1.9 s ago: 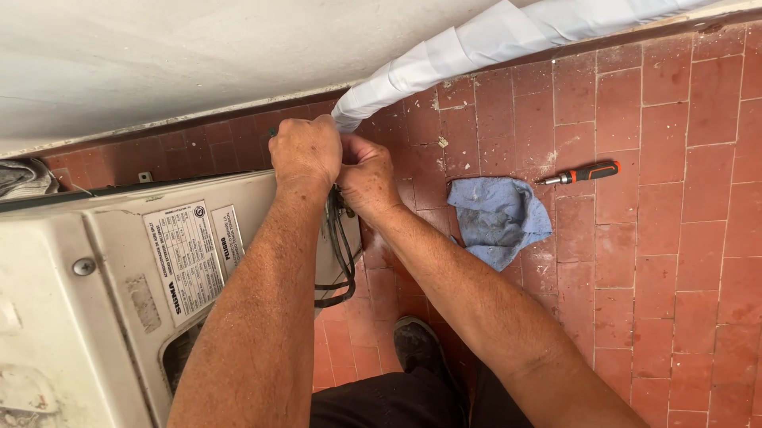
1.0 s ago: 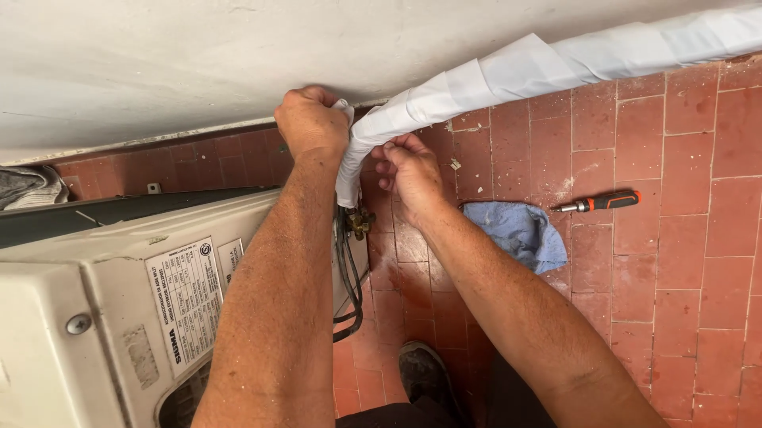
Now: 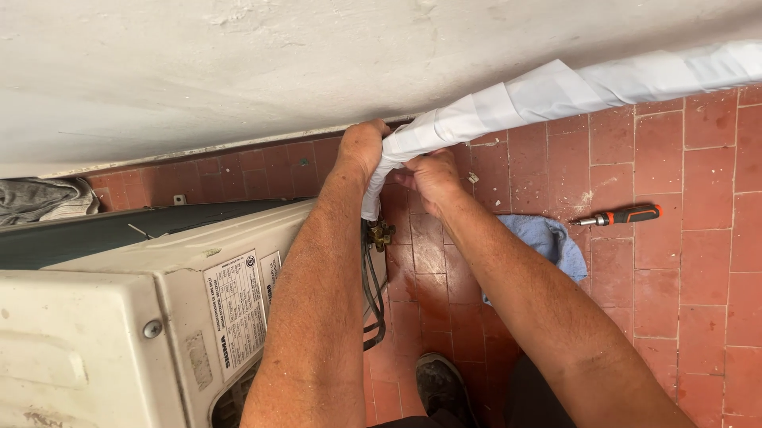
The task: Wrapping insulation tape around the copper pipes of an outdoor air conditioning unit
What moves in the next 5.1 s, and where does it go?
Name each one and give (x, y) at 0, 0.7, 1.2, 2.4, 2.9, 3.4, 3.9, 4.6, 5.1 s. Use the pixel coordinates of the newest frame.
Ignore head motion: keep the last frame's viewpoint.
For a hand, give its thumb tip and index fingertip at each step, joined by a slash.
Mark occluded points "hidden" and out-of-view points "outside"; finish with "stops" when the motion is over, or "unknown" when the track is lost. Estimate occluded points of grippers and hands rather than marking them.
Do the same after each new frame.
white insulation wrapping tape: (399, 131) (393, 172) (380, 153) (398, 128) (403, 121) (422, 154) (433, 160) (412, 170) (416, 171)
left hand: (390, 132)/(394, 137) (376, 166)/(375, 170) (382, 171)/(373, 148) (401, 128)/(396, 118) (403, 107)/(400, 124) (399, 107)/(397, 126) (400, 107)/(398, 126) (392, 167)/(380, 181) (396, 167)/(406, 168)
right hand: (394, 155)/(403, 140) (383, 183)/(389, 178) (365, 188)/(370, 151) (410, 129)/(405, 113) (395, 152)/(405, 118) (399, 163)/(404, 138) (426, 157)/(428, 149) (404, 185)/(406, 168) (416, 195)/(417, 181)

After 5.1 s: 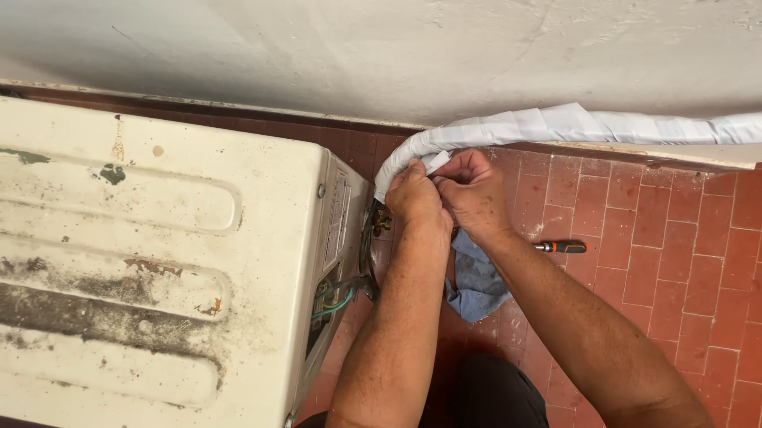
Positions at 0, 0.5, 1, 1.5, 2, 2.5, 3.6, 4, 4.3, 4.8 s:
white insulation wrapping tape: (435, 162) (423, 164) (423, 138) (428, 120) (453, 117) hidden hidden hidden hidden hidden
short strip of off-white adhesive tape: hidden hidden hidden hidden hidden hidden hidden outside outside (534, 151)
left hand: (413, 157)/(419, 161) (418, 162)/(417, 164) (409, 141)/(413, 131) (444, 163)/(432, 122) (452, 164)/(454, 122) (457, 152)/(464, 125) (452, 144)/(462, 124) (455, 145)/(462, 124) (442, 138)/(455, 119) (448, 147)/(463, 125)
right hand: (436, 179)/(440, 167) (443, 162)/(439, 161) (435, 129)/(431, 119) (444, 112)/(449, 104) (531, 111)/(536, 119) (599, 177)/(603, 178) unknown

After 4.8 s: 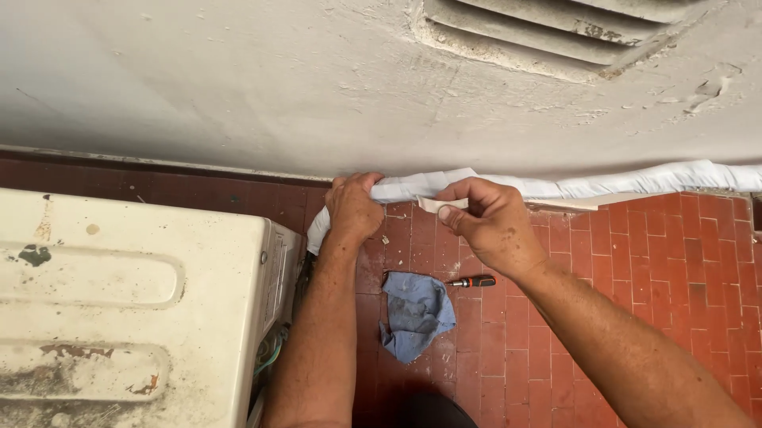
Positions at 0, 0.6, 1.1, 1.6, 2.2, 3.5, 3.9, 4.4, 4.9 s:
short strip of off-white adhesive tape: (441, 206) (408, 213) (432, 218) (434, 217) hidden (375, 178) (375, 180) (381, 181) (382, 188)
left hand: (374, 201)/(384, 181) (381, 210)/(389, 181) (382, 211)/(389, 182) (382, 212)/(387, 182) (373, 182)/(371, 175) (387, 179)/(393, 176) (386, 179)/(393, 176) (385, 181)/(387, 163) (385, 185)/(390, 173)
right hand: (444, 212)/(443, 201) (412, 216)/(413, 216) (424, 223)/(428, 218) (431, 220)/(437, 216) (389, 190)/(391, 188) (390, 180)/(375, 178) (397, 178)/(381, 173) (390, 186)/(381, 180) (389, 195)/(385, 179)

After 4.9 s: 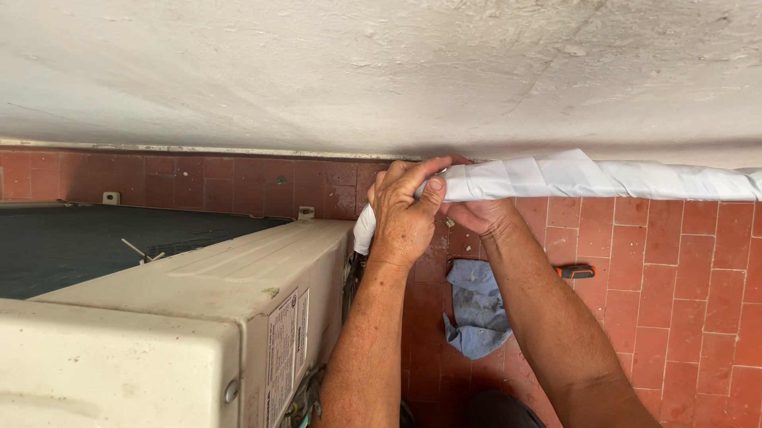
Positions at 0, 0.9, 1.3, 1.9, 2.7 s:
left hand: (440, 177)/(447, 158) (434, 173)/(436, 174) (436, 169)/(443, 159) (512, 151)/(467, 192) (505, 154)/(465, 179)
right hand: (448, 180)/(444, 157) (427, 222)/(435, 202) (449, 283)/(444, 265) (502, 389)/(495, 377) (522, 396)/(517, 387)

